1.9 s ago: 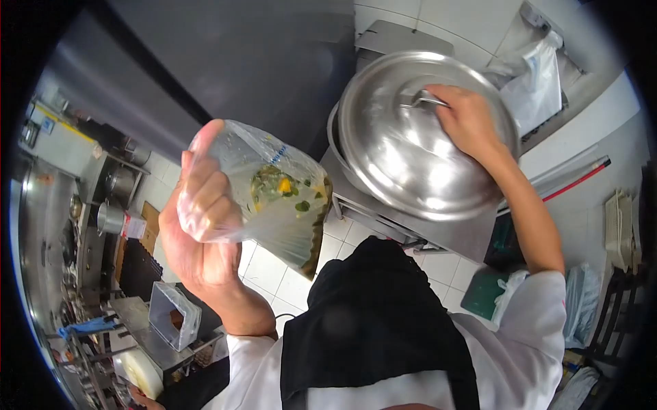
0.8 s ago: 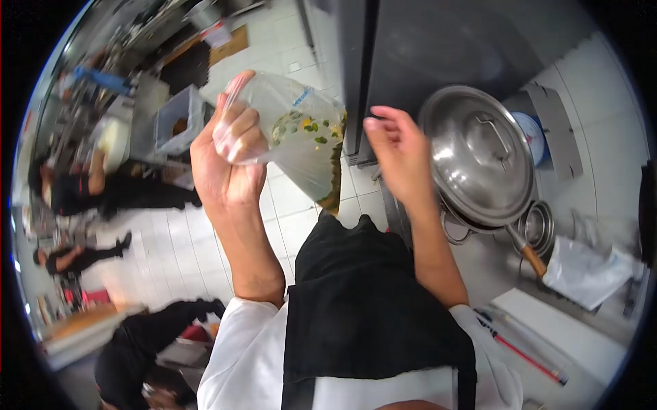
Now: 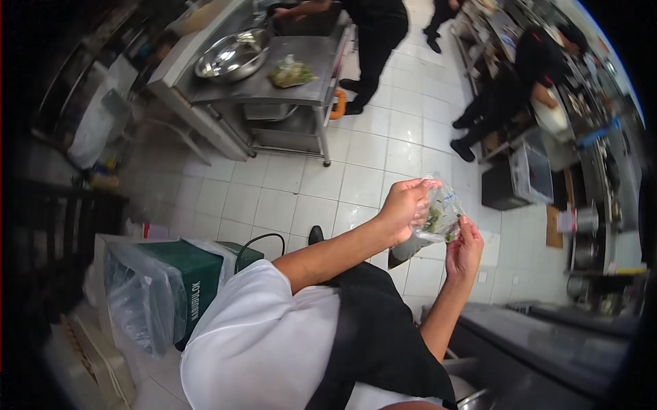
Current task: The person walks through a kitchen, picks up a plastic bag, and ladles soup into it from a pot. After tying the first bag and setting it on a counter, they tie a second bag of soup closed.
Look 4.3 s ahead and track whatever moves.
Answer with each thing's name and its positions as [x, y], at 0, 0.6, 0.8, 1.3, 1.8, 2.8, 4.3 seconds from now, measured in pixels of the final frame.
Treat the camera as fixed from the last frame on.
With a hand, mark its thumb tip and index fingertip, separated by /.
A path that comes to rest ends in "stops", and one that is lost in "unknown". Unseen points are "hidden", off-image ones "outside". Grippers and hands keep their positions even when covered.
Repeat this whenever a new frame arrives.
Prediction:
clear plastic bag of green soup: [429, 223] [282, 59] [286, 30] [290, 25] [280, 30] [283, 32] [287, 31]
left hand: [431, 183]/[441, 187] [267, 23]/[270, 24] outside [280, 13]/[275, 12] [276, 23]/[278, 22] [279, 34]/[272, 22] [290, 31]/[274, 21]
right hand: [466, 217]/[461, 215] [312, 25]/[309, 30] outside [292, 8]/[295, 11] [278, 20]/[279, 20] [289, 30]/[287, 31] [294, 25]/[292, 30]

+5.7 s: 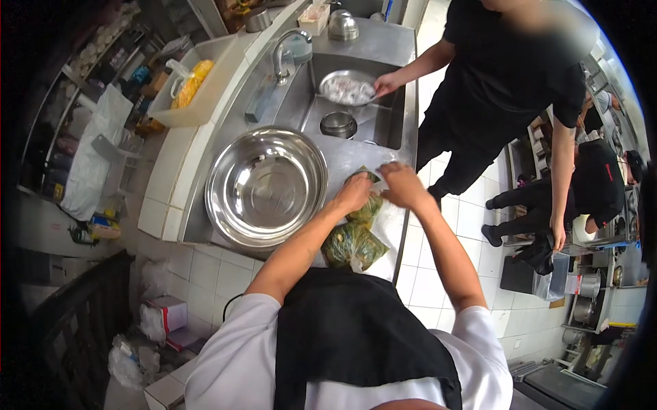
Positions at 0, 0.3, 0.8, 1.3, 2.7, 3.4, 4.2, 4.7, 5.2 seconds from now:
clear plastic bag of green soup: [366, 199] [369, 197] [372, 198] [382, 188] [375, 180] [358, 181] [354, 188] [361, 188] [362, 190]
left hand: [367, 189]/[372, 185] [372, 198]/[369, 184] [374, 188]/[376, 178] [378, 177]/[380, 170] [361, 159]/[366, 152] [358, 179]/[356, 172] [361, 187]/[361, 186] [366, 186]/[369, 191] [366, 186]/[366, 191]
right hand: [383, 191]/[381, 174] [381, 194]/[383, 195] [375, 175]/[390, 187] [406, 176]/[406, 192] [380, 157]/[379, 152] [362, 186]/[366, 181] [370, 184]/[371, 183] [370, 190]/[373, 192] [374, 176]/[371, 177]

